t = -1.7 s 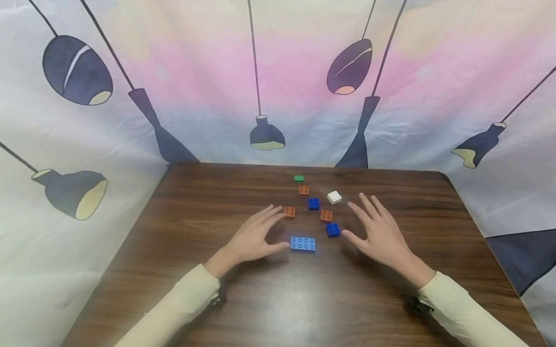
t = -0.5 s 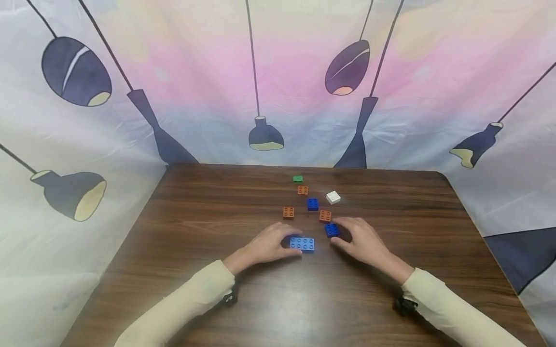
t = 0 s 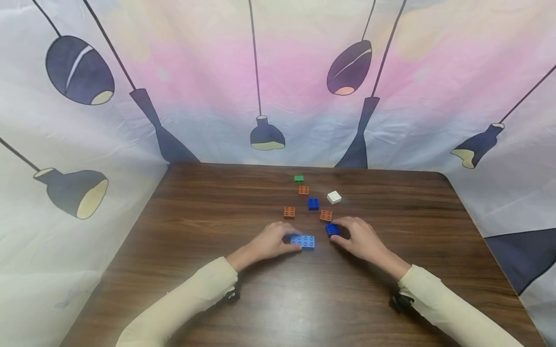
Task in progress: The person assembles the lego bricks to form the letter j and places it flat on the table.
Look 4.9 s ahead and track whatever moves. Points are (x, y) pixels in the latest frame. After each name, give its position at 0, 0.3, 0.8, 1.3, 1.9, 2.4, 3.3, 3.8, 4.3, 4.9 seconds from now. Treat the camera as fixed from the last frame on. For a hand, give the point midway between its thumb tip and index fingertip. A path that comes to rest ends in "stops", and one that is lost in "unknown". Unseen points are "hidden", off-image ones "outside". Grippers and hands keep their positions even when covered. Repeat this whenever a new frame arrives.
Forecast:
dark blue square lego brick: (333, 229) (333, 230) (333, 231) (333, 229) (325, 228) (317, 230) stops
right hand: (325, 231) (325, 231) (326, 231) (325, 230) (317, 229) (309, 230) (305, 232) stops

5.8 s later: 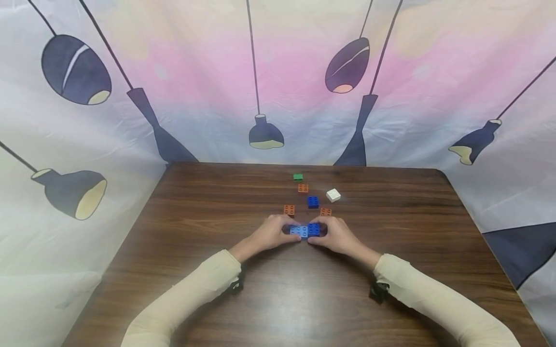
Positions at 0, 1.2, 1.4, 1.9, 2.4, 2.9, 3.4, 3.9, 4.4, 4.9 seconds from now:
orange square lego brick: (289, 209) (289, 209) (289, 209) (288, 210) (288, 213) (287, 219) (289, 226) stops
left hand: (295, 234) (287, 212) (286, 212) (285, 213) (285, 215) (285, 221) (287, 229) stops

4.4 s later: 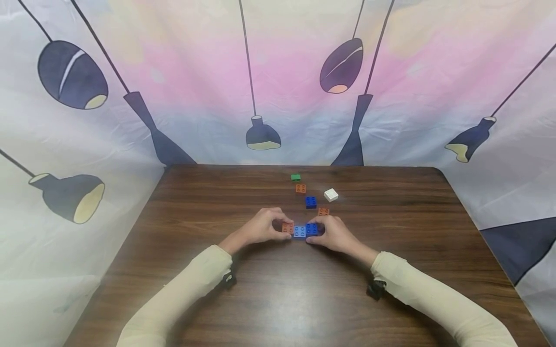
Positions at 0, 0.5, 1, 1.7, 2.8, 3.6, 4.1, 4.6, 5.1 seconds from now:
left hand: (285, 232) (285, 232) (285, 232) (295, 230) (300, 233) stops
right hand: (300, 234) (300, 234) (301, 234) (306, 233) (320, 213) (317, 213) (316, 214) (317, 210) (311, 212)

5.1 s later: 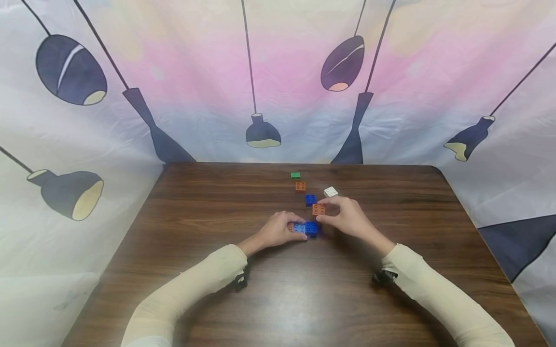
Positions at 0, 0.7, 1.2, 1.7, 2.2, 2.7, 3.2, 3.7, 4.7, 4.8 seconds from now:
orange square lego brick: (318, 209) (313, 219) (312, 222) stops
right hand: (311, 210) (305, 219) (304, 223) (303, 224) (304, 225) (303, 225) (304, 226) (304, 225) (324, 197) (325, 195)

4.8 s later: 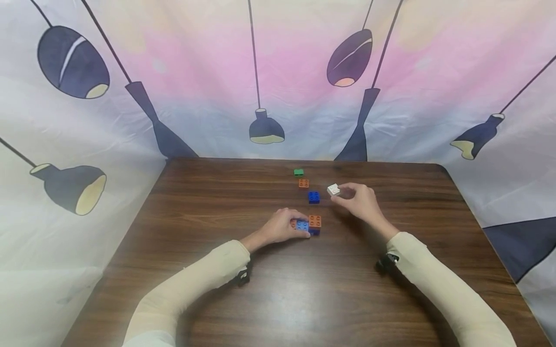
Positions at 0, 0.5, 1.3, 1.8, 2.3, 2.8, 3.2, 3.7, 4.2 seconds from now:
white square lego brick: (334, 190) (334, 189) (334, 190) (334, 191) (334, 188) (332, 185) (329, 192) (324, 201) (319, 208)
right hand: (329, 193) (329, 190) (327, 189) (328, 191) (328, 188) (325, 187) (321, 193) (315, 202) (311, 209)

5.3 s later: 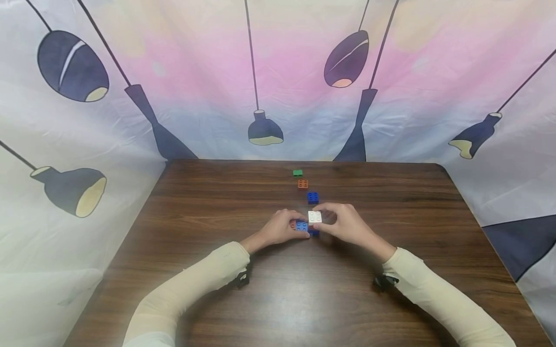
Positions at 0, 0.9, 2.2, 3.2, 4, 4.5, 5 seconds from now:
right hand: (306, 219) (306, 220) (307, 222) (315, 212) (315, 197) (308, 195) (305, 196)

